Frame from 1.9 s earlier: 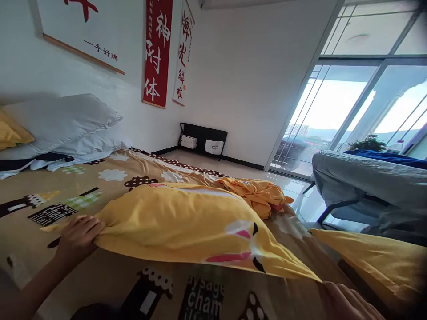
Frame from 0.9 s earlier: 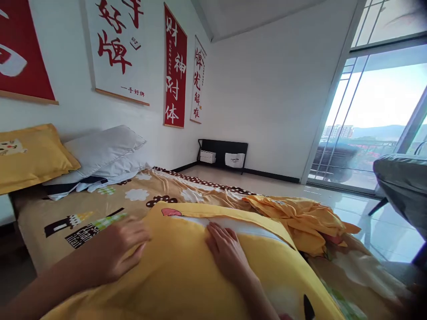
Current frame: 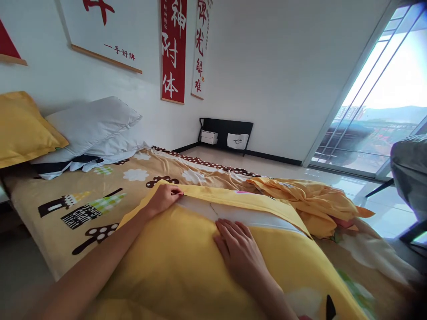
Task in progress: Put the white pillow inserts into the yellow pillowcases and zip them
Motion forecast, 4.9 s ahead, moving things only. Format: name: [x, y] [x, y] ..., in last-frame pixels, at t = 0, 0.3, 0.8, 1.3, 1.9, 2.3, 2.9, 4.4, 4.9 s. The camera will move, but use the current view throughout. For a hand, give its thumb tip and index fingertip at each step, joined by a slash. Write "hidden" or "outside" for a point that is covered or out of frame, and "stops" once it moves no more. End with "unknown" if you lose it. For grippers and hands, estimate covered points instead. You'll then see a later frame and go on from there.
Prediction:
yellow rabbit pillowcase with white insert: [210, 256] [211, 255] [210, 248] [215, 244] [226, 247] [229, 250] [229, 251] [203, 242] [189, 235]
left hand: [182, 194]/[185, 196] [181, 192]/[183, 192] [174, 198]/[174, 194] [170, 200]/[173, 199] [171, 210]/[172, 207] [170, 205]/[172, 209] [166, 212]/[170, 205] unknown
right hand: [218, 235]/[213, 225] [218, 235]/[214, 224] [223, 226]/[228, 215] [180, 213]/[175, 207] [180, 222]/[175, 214] [180, 222]/[176, 212] [179, 223]/[175, 213] [317, 240]/[296, 239] [279, 270]/[264, 257]

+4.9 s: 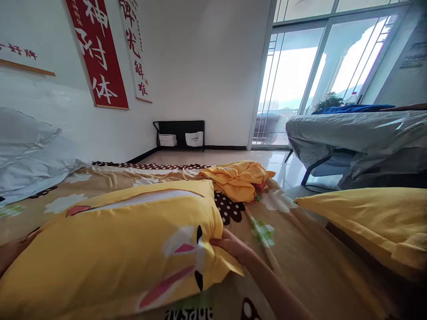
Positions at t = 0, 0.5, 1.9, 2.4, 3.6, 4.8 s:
yellow rabbit pillowcase with white insert: [127, 247] [135, 251] [128, 250] [127, 251] [124, 256] [129, 255]
right hand: [211, 241]/[205, 235] [241, 259]/[234, 257] [227, 250]/[232, 253] [214, 225]/[214, 229] [218, 217]/[217, 222] [214, 221]/[211, 224]

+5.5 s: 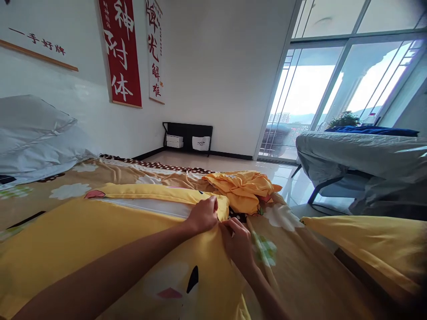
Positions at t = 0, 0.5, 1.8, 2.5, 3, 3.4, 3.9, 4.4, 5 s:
left hand: [213, 216]/[216, 212] [216, 213]/[220, 212] [215, 216]/[215, 218] [212, 216]/[213, 221] [212, 224]/[212, 230] [208, 220]/[210, 226] [211, 219]/[210, 226] [209, 220]/[210, 226] [201, 210]/[200, 217]
right hand: [222, 223]/[220, 229] [222, 221]/[221, 229] [222, 223]/[219, 231] [217, 223]/[214, 220] [216, 226]/[216, 233] [216, 225]/[214, 227] [217, 226]/[213, 230] [222, 230]/[217, 235] [226, 230]/[220, 235]

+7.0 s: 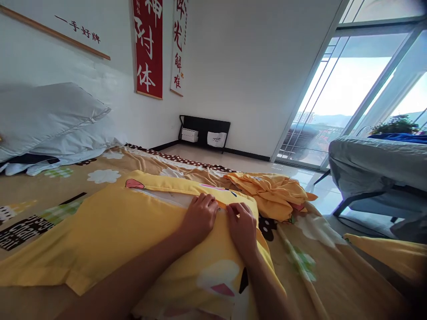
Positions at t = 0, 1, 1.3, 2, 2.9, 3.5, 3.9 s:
yellow rabbit pillowcase with white insert: [160, 238] [158, 240] [161, 239] [163, 241] [194, 249] stops
left hand: [216, 208]/[217, 210] [215, 206]/[215, 210] [218, 205]/[218, 208] [196, 195]/[197, 201] [201, 199]/[201, 207] [197, 207]/[199, 209] [197, 204]/[200, 207]
right hand: [229, 206]/[227, 210] [222, 213]/[219, 212] [225, 212]/[222, 216] [236, 210]/[230, 213] [228, 228]/[220, 218] [213, 223]/[212, 202] [220, 217]/[211, 212]

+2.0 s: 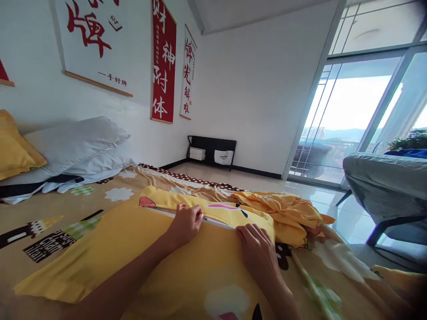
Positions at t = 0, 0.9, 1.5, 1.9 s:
yellow rabbit pillowcase with white insert: [172, 258] [201, 268] stops
left hand: [203, 213]/[204, 219] [208, 216]/[208, 225] [204, 225]/[206, 227] [204, 222]/[207, 225]
right hand: [241, 229]/[236, 232] [233, 245]/[225, 235] [220, 242]/[218, 220] [226, 235]/[217, 230]

